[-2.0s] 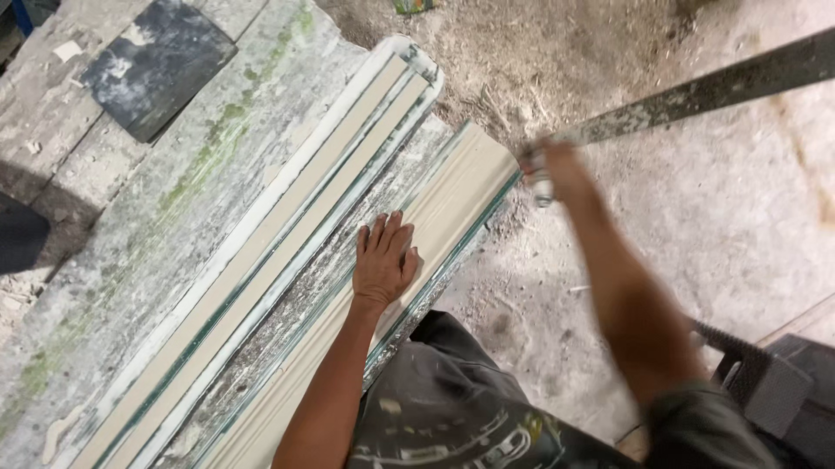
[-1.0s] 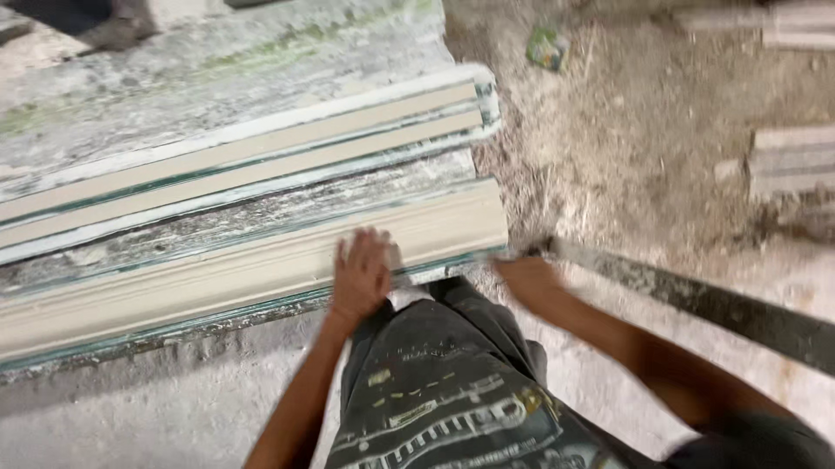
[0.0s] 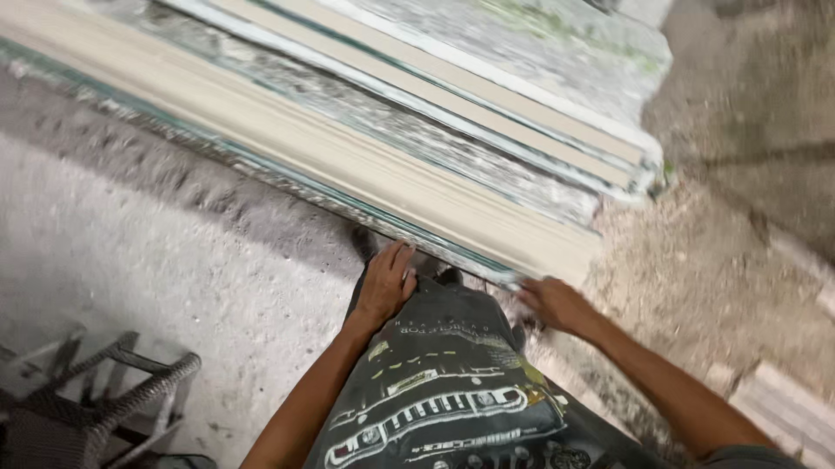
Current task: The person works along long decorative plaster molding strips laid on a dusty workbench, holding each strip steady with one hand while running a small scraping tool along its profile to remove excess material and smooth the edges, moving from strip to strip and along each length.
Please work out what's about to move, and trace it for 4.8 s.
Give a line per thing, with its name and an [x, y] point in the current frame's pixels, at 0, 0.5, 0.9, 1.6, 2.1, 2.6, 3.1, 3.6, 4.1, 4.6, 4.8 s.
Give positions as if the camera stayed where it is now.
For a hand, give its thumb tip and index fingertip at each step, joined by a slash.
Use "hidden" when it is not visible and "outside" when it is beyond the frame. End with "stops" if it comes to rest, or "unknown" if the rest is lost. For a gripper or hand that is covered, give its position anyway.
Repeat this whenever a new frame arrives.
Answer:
small metal scraping tool: [522, 288] [411, 193] [572, 265] [403, 173] [289, 104] [133, 57] [32, 22] outside outside [20, 26] [58, 50]
left hand: [411, 272]/[409, 249] [389, 247]/[379, 223] [413, 246]/[405, 222] [375, 199]/[367, 175] [295, 125]/[277, 94] [153, 74]/[113, 38] [44, 31]/outside outside outside [22, 41]/outside [63, 69]/[42, 24]
right hand: [503, 288]/[504, 277] [406, 204]/[422, 207] [555, 262]/[559, 249] [403, 176]/[419, 173] [266, 88]/[286, 89] [109, 39]/[130, 43] [6, 7]/[29, 16] outside outside [16, 11]/[42, 22] [53, 31]/[79, 42]

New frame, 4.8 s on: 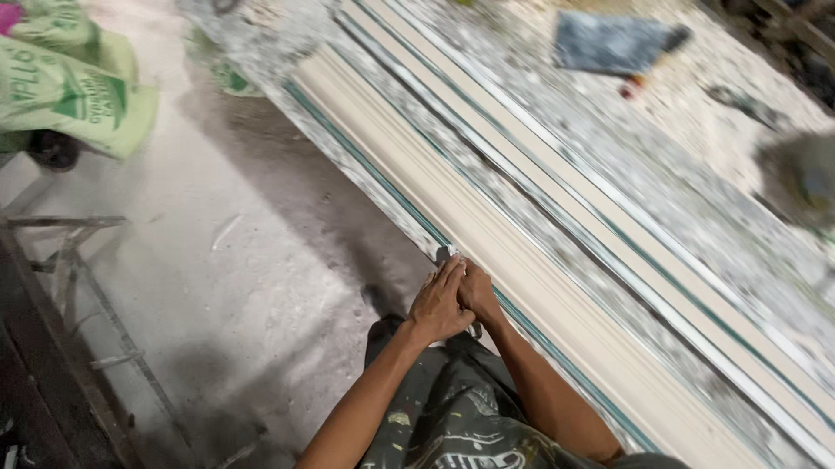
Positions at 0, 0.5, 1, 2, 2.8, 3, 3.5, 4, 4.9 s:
small metal scraping tool: [455, 280] [551, 376] outside outside outside outside outside outside outside
left hand: [470, 312]/[461, 263] [560, 411]/[559, 357] outside outside outside outside outside outside outside
right hand: [456, 262]/[457, 263] [551, 353]/[543, 350] [653, 465]/[640, 452] outside outside outside outside outside outside

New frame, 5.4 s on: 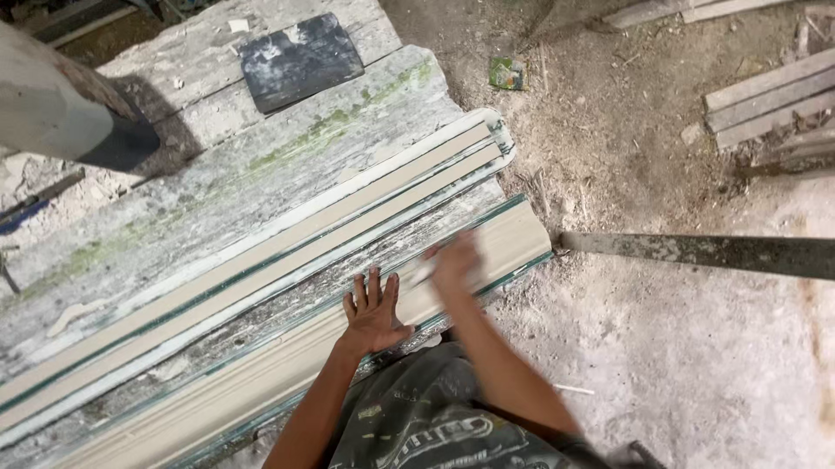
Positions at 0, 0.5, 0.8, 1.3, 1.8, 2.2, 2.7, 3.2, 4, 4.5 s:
small metal scraping tool: [431, 267] [534, 220] [530, 204] [381, 267] [393, 243] [379, 232] [266, 291] [340, 245] [214, 303] [112, 362]
left hand: [414, 333]/[393, 276] [414, 326]/[394, 274] [414, 316]/[390, 271] [354, 283]/[314, 272] [253, 316]/[225, 352] [242, 318]/[214, 347] [227, 334]/[201, 354] [142, 366]/[111, 415] [187, 338]/[154, 372] [201, 330]/[169, 355]
right hand: [462, 215]/[465, 214] [536, 217]/[534, 202] [530, 218]/[518, 205] [401, 266]/[400, 257] [393, 251]/[391, 238] [379, 242]/[382, 225] [258, 302]/[287, 284] [312, 265]/[318, 241] [186, 329]/[201, 302] [89, 387]/[123, 366]

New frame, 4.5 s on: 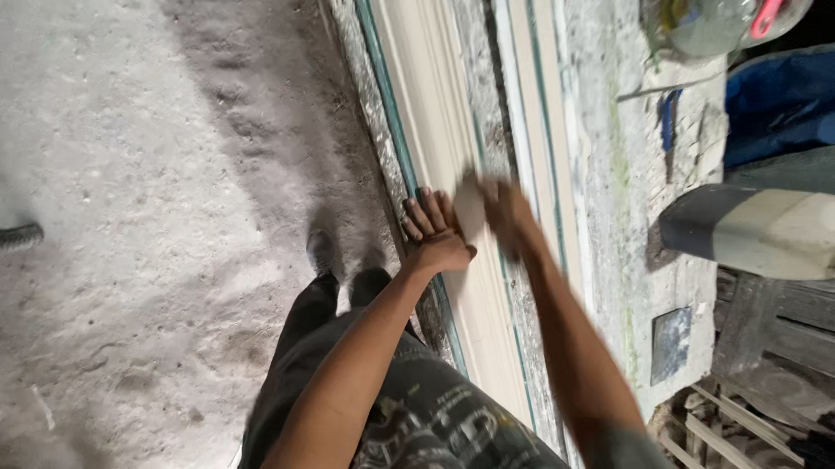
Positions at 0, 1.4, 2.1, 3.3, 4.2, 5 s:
small metal scraping tool: [488, 198] [432, 21] outside outside outside outside
left hand: [470, 248]/[441, 194] outside outside outside outside outside
right hand: [475, 176]/[467, 185] outside/[426, 39] outside outside outside outside

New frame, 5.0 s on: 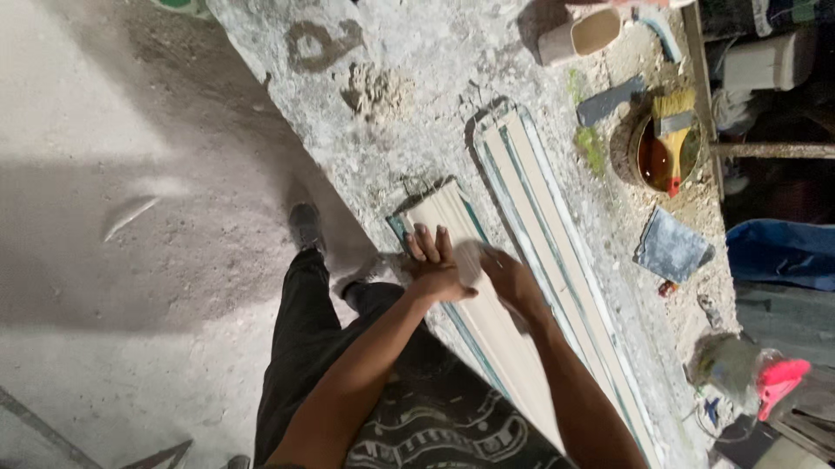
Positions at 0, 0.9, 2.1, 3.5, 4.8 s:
small metal scraping tool: [496, 264] [494, 281] [394, 204] [501, 395] [540, 467]
left hand: [475, 294]/[439, 224] [459, 294]/[415, 230] [371, 155]/[371, 143] [413, 317]/[446, 296] [463, 408]/[489, 378]
right hand: [479, 245]/[479, 236] [483, 273]/[483, 265] [396, 220]/[400, 212] [548, 403]/[532, 400] [549, 461]/outside

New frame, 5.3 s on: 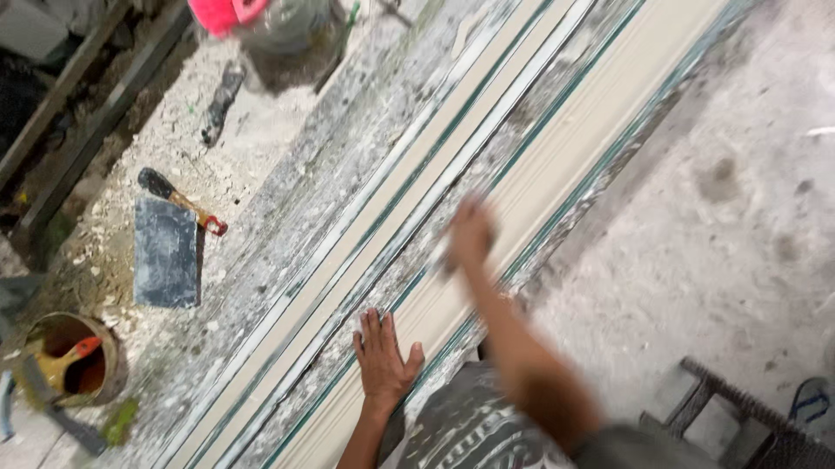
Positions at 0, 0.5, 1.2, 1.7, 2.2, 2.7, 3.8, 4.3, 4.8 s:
small metal scraping tool: [447, 254] [503, 176] [608, 56] [602, 63] outside [624, 33] outside outside outside
left hand: [417, 344]/[385, 313] [450, 296]/[411, 265] [550, 192]/[518, 164] [558, 183]/[521, 153] [658, 58]/[617, 26] [642, 65]/[613, 38] outside outside [674, 25]/outside
right hand: [473, 190]/[462, 212] [515, 114]/[520, 132] outside/[613, 10] outside/[609, 21] outside outside outside outside outside

